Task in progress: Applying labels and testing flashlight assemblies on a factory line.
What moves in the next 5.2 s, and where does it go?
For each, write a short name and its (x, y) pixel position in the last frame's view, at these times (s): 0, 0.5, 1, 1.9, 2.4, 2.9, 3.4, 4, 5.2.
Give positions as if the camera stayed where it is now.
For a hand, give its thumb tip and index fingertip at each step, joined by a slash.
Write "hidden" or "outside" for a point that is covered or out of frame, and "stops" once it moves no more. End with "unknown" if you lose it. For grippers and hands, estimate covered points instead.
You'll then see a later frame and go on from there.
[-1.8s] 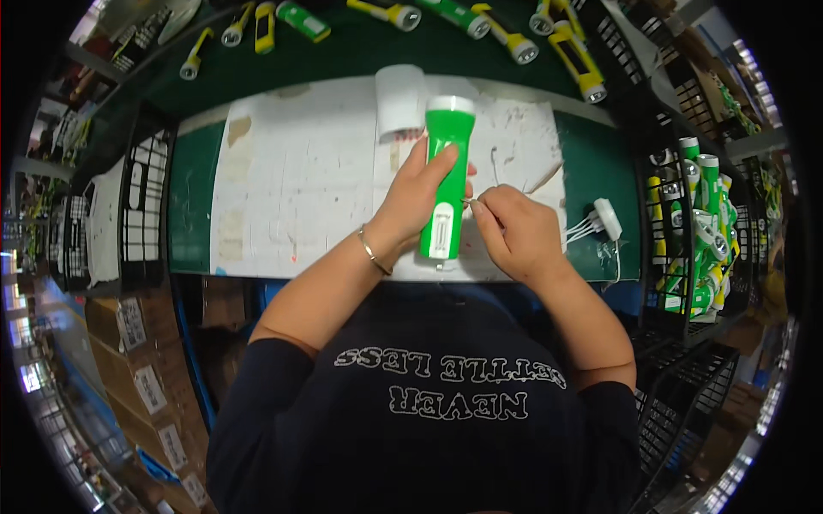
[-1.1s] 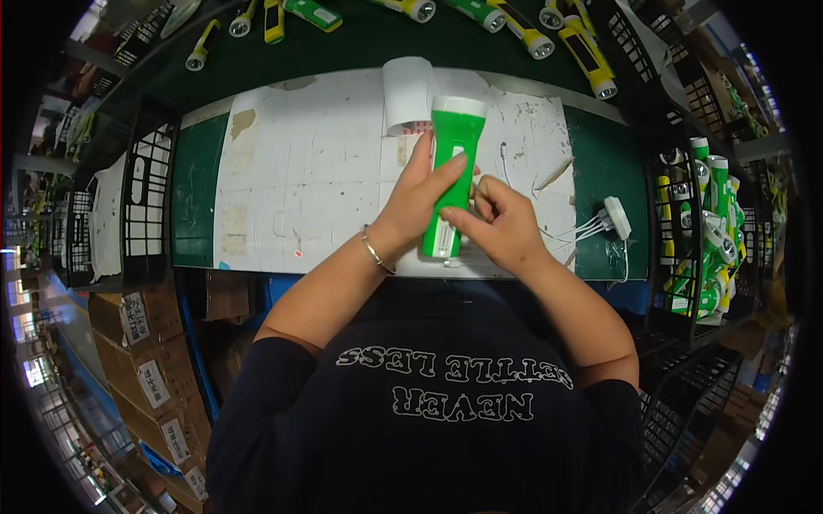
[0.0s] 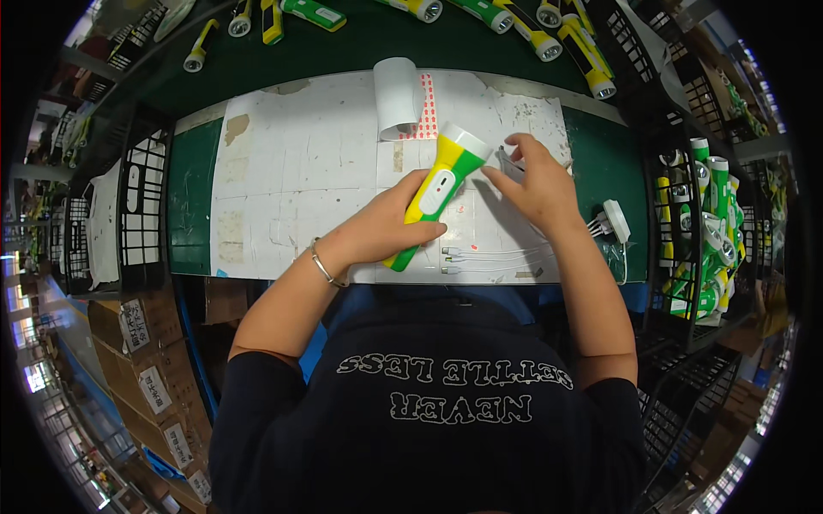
green and yellow flashlight: (437, 193) (460, 175) (472, 175) (510, 178) (502, 162) (526, 162) (520, 158) (521, 146) (733, 210)
thin metal pick: hidden hidden (533, 179) hidden hidden (568, 178) hidden hidden hidden
left hand: (447, 231)/(440, 183) (466, 215)/(448, 164) (464, 209)/(457, 154) (477, 208)/(492, 187) (471, 200)/(490, 167) (471, 253)/(484, 154) (484, 211)/(478, 161) (495, 231)/(482, 150) (487, 208)/(497, 163)
right hand: (492, 174)/(506, 144) (492, 186)/(491, 185) (496, 190)/(500, 193) (521, 153)/(538, 119) (494, 167)/(492, 138) (526, 164)/(514, 130) (527, 154)/(506, 137) (484, 189)/(500, 151) (705, 235)/(735, 237)

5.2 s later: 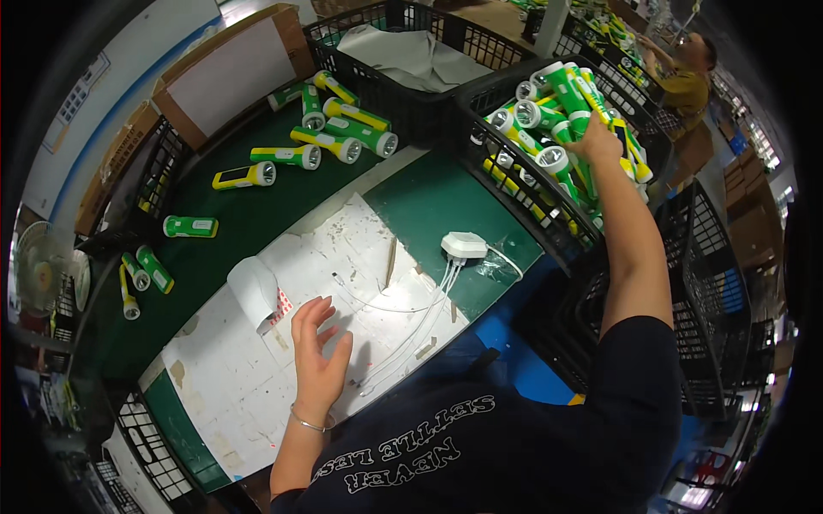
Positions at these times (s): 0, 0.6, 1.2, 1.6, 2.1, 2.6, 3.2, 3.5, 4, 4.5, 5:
green and yellow flashlight: (572, 100) (583, 86) hidden hidden hidden hidden hidden hidden hidden hidden hidden
green and yellow flashlight: (327, 143) (327, 143) (320, 140) (358, 343) (329, 345) (325, 340) (354, 361) (355, 353) (354, 359) (326, 315) (329, 324)
thin metal pick: hidden hidden hidden hidden (357, 305) (355, 328) hidden hidden hidden hidden (346, 318)
left hand: (346, 338)/(328, 303) (349, 322)/(333, 291) (323, 345)/(300, 316) (325, 325)/(354, 302) (308, 323)/(337, 313) (302, 319)/(330, 311) (308, 300)/(338, 276) (335, 300)/(343, 281) (323, 307)/(338, 279) (309, 300)/(327, 291) (310, 306)/(327, 299)
right hand: (568, 148)/(595, 116) (556, 77)/(574, 65) (350, 153)/(340, 123) (399, 274)/(346, 272) (367, 317)/(362, 317) (362, 337)/(371, 337) (378, 407)/(379, 415) (364, 402)/(373, 408) (365, 409)/(370, 413) (379, 327)/(380, 355) (360, 330)/(370, 333)

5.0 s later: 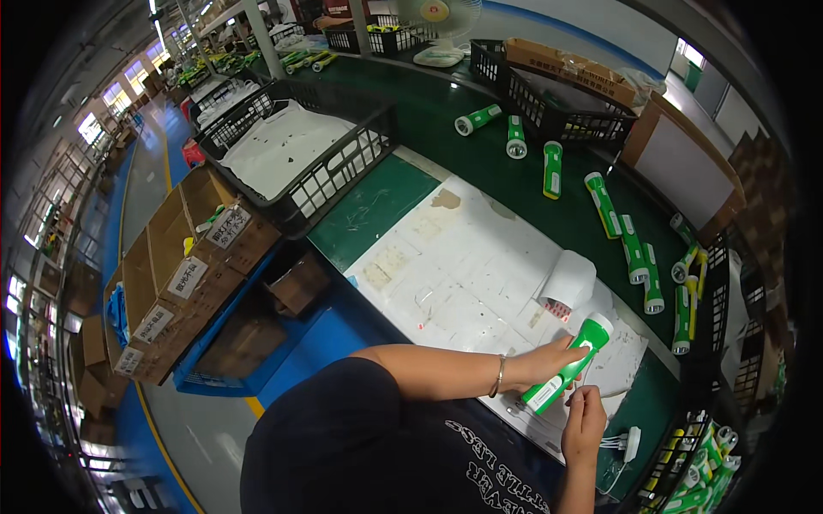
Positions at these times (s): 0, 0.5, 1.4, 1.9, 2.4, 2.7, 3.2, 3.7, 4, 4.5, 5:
green and yellow flashlight: (568, 364) (567, 375) (588, 333) (579, 338) (564, 359) (576, 365) (569, 351) (561, 350) (561, 348) (575, 352) (578, 358)
thin metal pick: (583, 379) hidden hidden (513, 432) hidden hidden hidden hidden hidden (600, 369) hidden
left hand: (585, 346)/(583, 354) (583, 368)/(577, 361) (594, 318)/(598, 315) (587, 313)/(595, 321) (577, 363)/(580, 343) (550, 368)/(577, 345) (540, 381)/(565, 347) (555, 375)/(562, 336) (557, 374)/(563, 336) (554, 368)/(578, 332) (557, 379)/(578, 342)
right hand: (577, 395)/(571, 402) (568, 393)/(573, 395) (583, 372)/(585, 368) (520, 427)/(540, 434) (597, 380)/(602, 397) (588, 397)/(613, 355) (593, 376)/(611, 351) (591, 360)/(598, 361) (588, 366)/(584, 365) (584, 369)/(579, 375) (620, 372)/(609, 372)

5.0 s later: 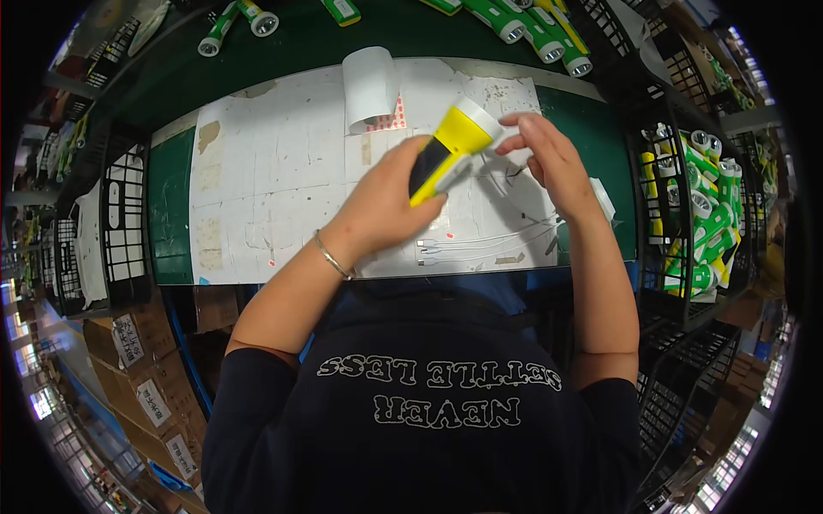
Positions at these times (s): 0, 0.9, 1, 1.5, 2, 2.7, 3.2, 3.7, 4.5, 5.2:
green and yellow flashlight: (445, 157) (472, 188) (461, 170) (425, 189) (460, 160) (717, 172) hidden hidden hidden hidden
green and yellow flashlight: (561, 42) (561, 42) (561, 42) (561, 42) (561, 42) (561, 42) (579, 39) (444, 196) (396, 185) (396, 185)
thin metal pick: hidden hidden hidden (462, 207) hidden hidden hidden (514, 117) (466, 143) (464, 153)
left hand: (440, 198)/(431, 140) (457, 224)/(460, 168) (456, 207)/(458, 153) (429, 155)/(447, 160) (424, 136)/(457, 133) (435, 157)/(458, 152) (400, 156)/(415, 149) (440, 156)/(473, 170) (276, 8)/outside unknown
right hand: (513, 137)/(501, 144) (497, 134)/(491, 150) (501, 121)/(485, 142) (484, 194)/(465, 207) (477, 236)/(484, 222) (704, 145)/(716, 157) (589, 55)/(607, 38) (484, 138)/(461, 109) (469, 170)/(468, 151) (475, 168)/(471, 151)

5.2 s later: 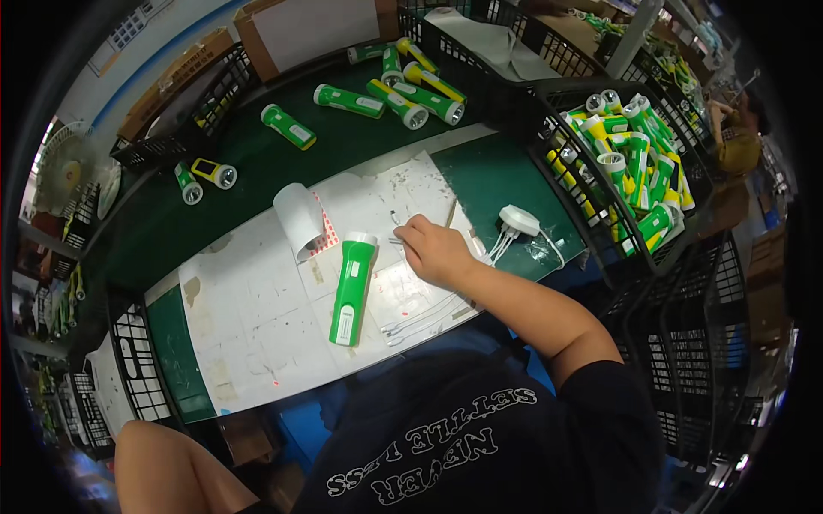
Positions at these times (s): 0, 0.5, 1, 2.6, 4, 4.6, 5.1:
green and yellow flashlight: (352, 288) (352, 288) (352, 288) (352, 288) (374, 272) (401, 283) (404, 298)
thin metal pick: (396, 240) (400, 244) (399, 241) (403, 243) (403, 280) hidden hidden
right hand: (410, 248)/(401, 236) (413, 243)/(403, 231) (414, 242)/(406, 231) (416, 252)/(409, 239) (418, 287)/(417, 292) (400, 332)/(394, 319) (395, 337)/(391, 337)

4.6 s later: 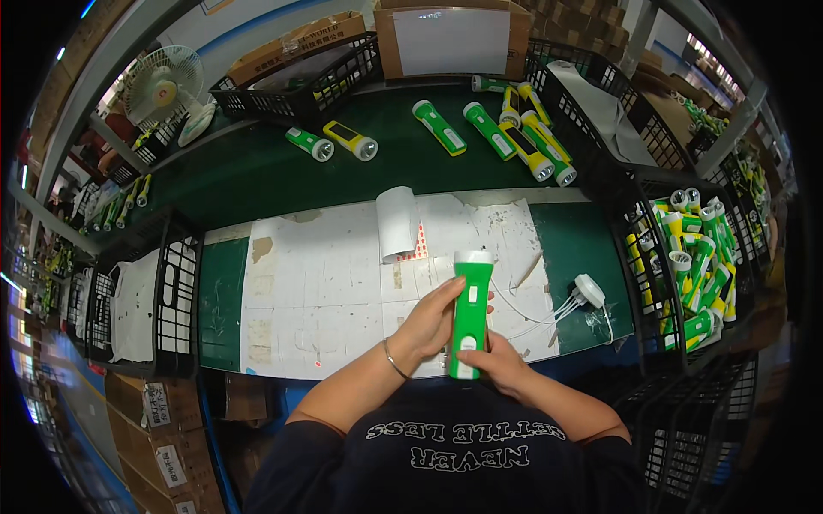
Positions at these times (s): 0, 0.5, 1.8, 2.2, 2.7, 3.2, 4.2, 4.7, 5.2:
green and yellow flashlight: (469, 314) (467, 328) (462, 347) (464, 341) (471, 323) (458, 299) (465, 293) (447, 279) (419, 253)
thin metal pick: hidden hidden hidden hidden hidden (484, 313) hidden hidden (450, 359)
left hand: (456, 276)/(481, 281) (471, 295)/(484, 295) (478, 292)/(490, 277) (478, 283)/(491, 272) (472, 300)/(483, 304) (460, 273)/(471, 277) (469, 267)/(475, 261) (439, 242)/(454, 242) (379, 223)/(436, 235)
right hand: (455, 357)/(452, 343) (449, 360)/(443, 359) (437, 391)/(434, 395) (441, 384)/(436, 384) (444, 356)/(442, 354) (496, 316)/(497, 327) (481, 323)/(489, 321) (468, 372)/(482, 368) (458, 363)/(468, 354)

